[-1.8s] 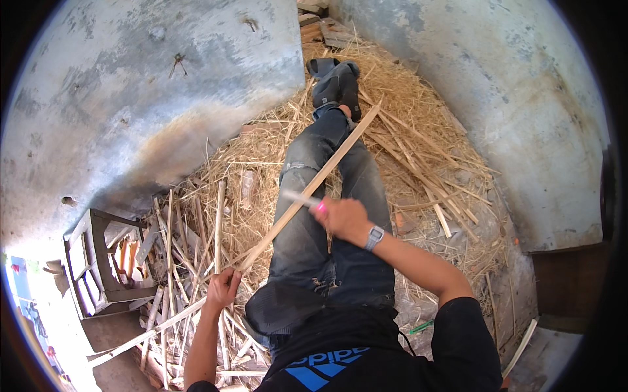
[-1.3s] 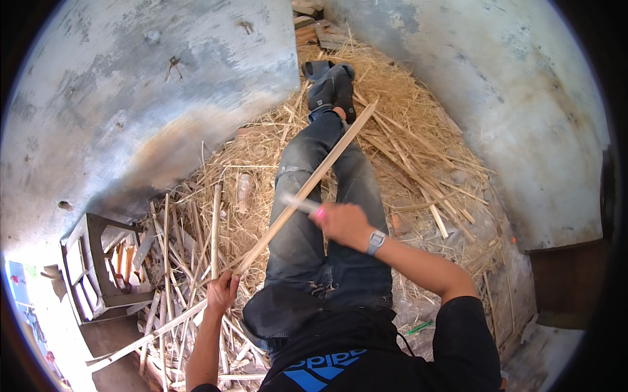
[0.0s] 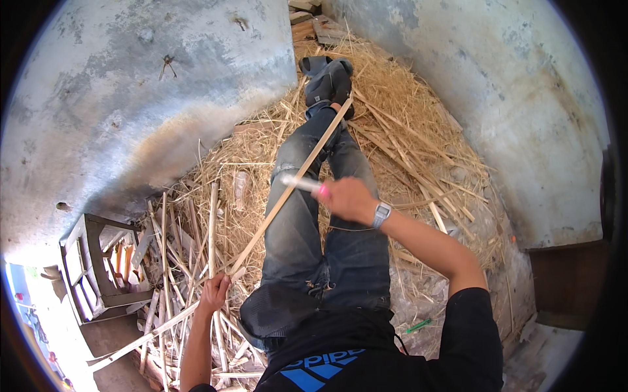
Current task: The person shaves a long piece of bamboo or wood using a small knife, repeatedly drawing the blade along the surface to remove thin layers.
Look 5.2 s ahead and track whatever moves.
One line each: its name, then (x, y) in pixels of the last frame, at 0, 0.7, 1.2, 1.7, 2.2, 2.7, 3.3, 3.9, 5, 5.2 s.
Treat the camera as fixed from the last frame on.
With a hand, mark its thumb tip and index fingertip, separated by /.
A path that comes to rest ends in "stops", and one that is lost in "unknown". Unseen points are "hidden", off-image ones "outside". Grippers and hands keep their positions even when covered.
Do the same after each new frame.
long flat bamboo strip: (285, 196) (281, 199) (278, 200) (277, 199) (279, 198) (276, 218) (277, 216) (274, 218) (301, 187) (301, 186)
small knife with pink handle: (317, 188) (363, 129) (342, 148) (344, 137) (350, 132) (356, 134) (358, 147) (352, 147) (297, 208) (289, 212)
left hand: (226, 277)/(226, 285) (223, 280)/(219, 288) (225, 286)/(218, 294) (223, 281)/(216, 289) (223, 279)/(216, 285) (206, 290)/(208, 303) (207, 285)/(206, 301) (217, 279)/(214, 288) (269, 224)/(269, 239) (271, 225)/(270, 238)
right hand: (319, 190)/(334, 190) (352, 139)/(361, 150) (339, 153)/(350, 164) (335, 147)/(347, 159) (348, 139)/(359, 151) (363, 131)/(362, 147) (358, 145)/(359, 164) (350, 148)/(350, 158) (285, 217)/(294, 223) (281, 224)/(289, 224)

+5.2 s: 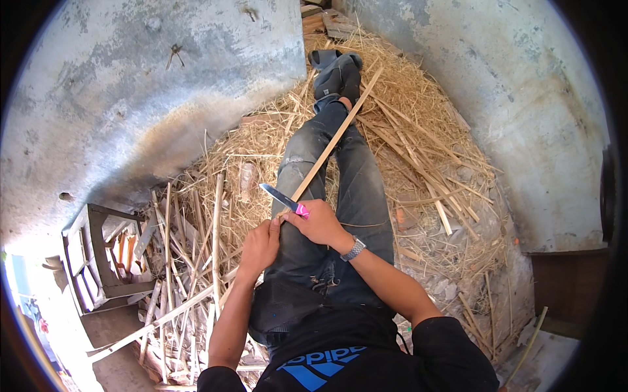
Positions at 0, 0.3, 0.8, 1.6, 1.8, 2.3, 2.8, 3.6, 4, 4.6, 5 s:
long flat bamboo strip: (307, 180) (306, 183) (301, 187) (286, 199) (292, 188) (320, 168) (306, 188) (292, 200) (302, 190) (321, 167) (312, 171)
small knife with pink handle: (294, 206) (286, 222) (380, 168) (343, 159) (321, 178) (311, 195) (336, 164) (357, 154) (340, 168) (317, 189) (328, 166)
left hand: (276, 219)/(274, 231) (277, 218)/(275, 233) (238, 253)/(237, 260) (217, 263)/(212, 267) (229, 249)/(224, 255) (286, 201)/(275, 209) (248, 246)/(240, 255) (225, 265)/(218, 271) (239, 249)/(230, 255) (289, 203)/(274, 212) (286, 209)/(273, 219)
right hand: (286, 218)/(294, 218) (282, 238)/(290, 235) (371, 176)/(378, 184) (347, 155)/(348, 168) (326, 173)/(328, 187) (314, 190)/(321, 211) (318, 169)/(336, 184) (360, 149)/(363, 168) (344, 166)/(348, 184) (323, 188)/(331, 208) (331, 163)/(335, 182)

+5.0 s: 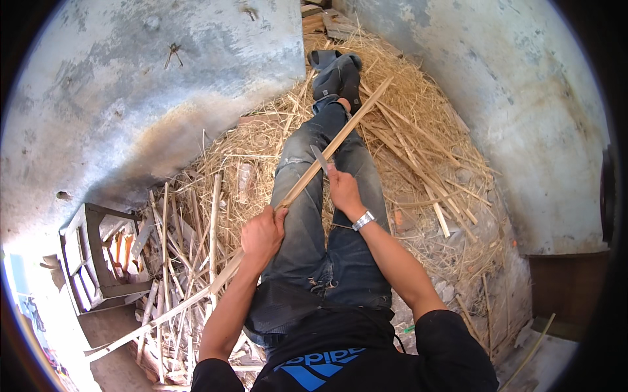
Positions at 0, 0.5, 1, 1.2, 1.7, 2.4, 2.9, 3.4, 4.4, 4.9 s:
long flat bamboo strip: (311, 172) (309, 175) (289, 195) (291, 191) (304, 181) (313, 173) (312, 170) (278, 160) (311, 159) (302, 163)
small knife with pink handle: (327, 168) (313, 187) (356, 146) (339, 158) (303, 195) (309, 193) (297, 200) (361, 169) (291, 204) (284, 220)
left hand: (284, 211)/(271, 220) (280, 208)/(272, 223) (220, 265)/(221, 277) (224, 260)/(223, 271) (262, 226)/(261, 239) (286, 215)/(275, 226) (285, 215)/(276, 226) (265, 214)/(268, 223) (286, 225)/(277, 222) (276, 226)/(276, 231)
right hand: (330, 165)/(334, 184) (321, 184)/(329, 205) (356, 143)/(358, 164) (341, 155)/(344, 174) (307, 193)/(316, 210) (298, 201)/(306, 209) (285, 219)/(295, 224) (348, 172)/(348, 178) (290, 208)/(296, 211) (275, 228)/(289, 227)

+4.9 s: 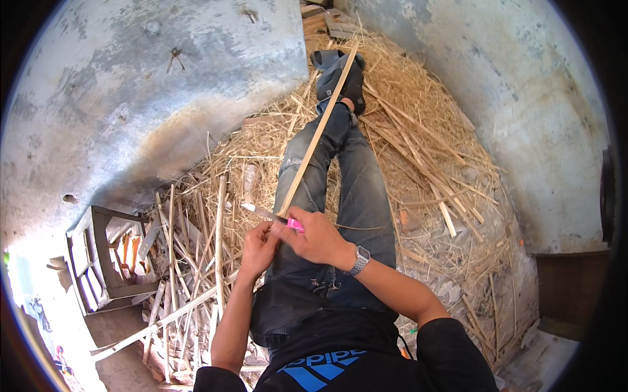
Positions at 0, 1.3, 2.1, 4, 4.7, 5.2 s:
long flat bamboo strip: (305, 164) (315, 163) (321, 146) (308, 177) (311, 170) (311, 167)
small knife with pink handle: (286, 221) (302, 201) (319, 177) (351, 175) (344, 181) (320, 208)
left hand: (279, 227)/(280, 232) (279, 220)/(278, 224) (289, 226)/(276, 210) (255, 241)/(248, 239) (280, 219)/(271, 218) (282, 217)/(273, 214)
right hand: (277, 229)/(292, 228) (306, 200)/(313, 213) (302, 188)/(308, 193) (351, 185)/(342, 166) (347, 185)/(339, 168) (329, 210)/(316, 191)

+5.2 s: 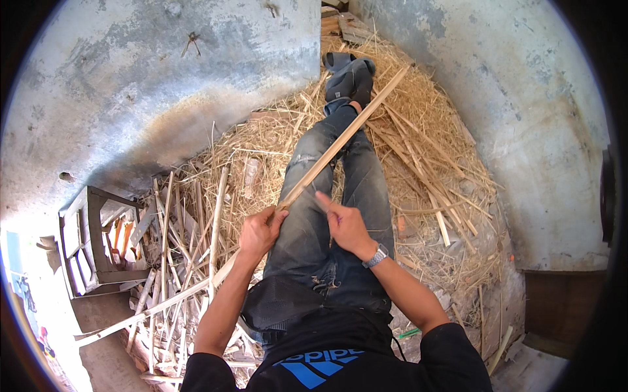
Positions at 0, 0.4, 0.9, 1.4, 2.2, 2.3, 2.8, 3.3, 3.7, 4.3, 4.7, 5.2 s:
long flat bamboo strip: (319, 166) (319, 169) (320, 166) (321, 168) (306, 175) (300, 173) (430, 52) (333, 115) (331, 142) (317, 166) (314, 177) (315, 165)
small knife with pink handle: (325, 207) (341, 188) (343, 183) (320, 213) (375, 147) (368, 154) (456, 62) (354, 135) (320, 217) (327, 197) (329, 203) (322, 201)
left hand: (287, 213)/(277, 209) (285, 214)/(275, 213) (286, 212)/(277, 212) (291, 208)/(281, 210) (243, 203)/(235, 190) (224, 190)/(216, 173) (287, 162)/(263, 109) (282, 197)/(285, 205) (291, 204)/(290, 210) (273, 237)/(271, 244) (257, 255)/(258, 262) (274, 235)/(273, 243)
right hand: (333, 209)/(323, 189) (347, 193)/(340, 174) (345, 192)/(337, 174) (327, 214)/(316, 196) (360, 163)/(368, 144) (360, 171)/(367, 158) (431, 54)/(431, 57) (352, 140)/(350, 149) (316, 217)/(329, 221) (324, 201)/(338, 207) (328, 205)/(341, 212) (320, 204)/(335, 211)

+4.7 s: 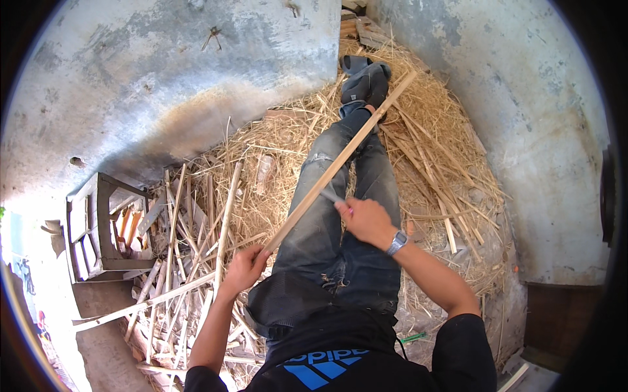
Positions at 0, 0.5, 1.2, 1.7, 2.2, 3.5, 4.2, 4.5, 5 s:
long flat bamboo strip: (328, 176) (329, 164) (309, 191) (310, 185) (312, 183) (310, 184) stops
small knife with pink handle: (341, 203) (335, 201) (362, 165) (339, 195) (357, 142) (360, 149) (339, 197) (343, 188) (362, 169)
left hand: (267, 251)/(267, 258) (285, 231)/(283, 239) (237, 289)/(240, 293) (232, 287)/(234, 289) (226, 285)/(228, 286) (223, 285)/(223, 280) (227, 284)/(227, 280) (226, 287)/(226, 281) (225, 290)/(224, 284)
right hand: (340, 204)/(352, 212) (333, 203)/(346, 210) (356, 169)/(369, 177) (339, 196)/(353, 201) (347, 148)/(359, 154) (340, 155)/(359, 165) (338, 201)/(352, 204) (340, 193)/(355, 195) (359, 173)/(373, 178)

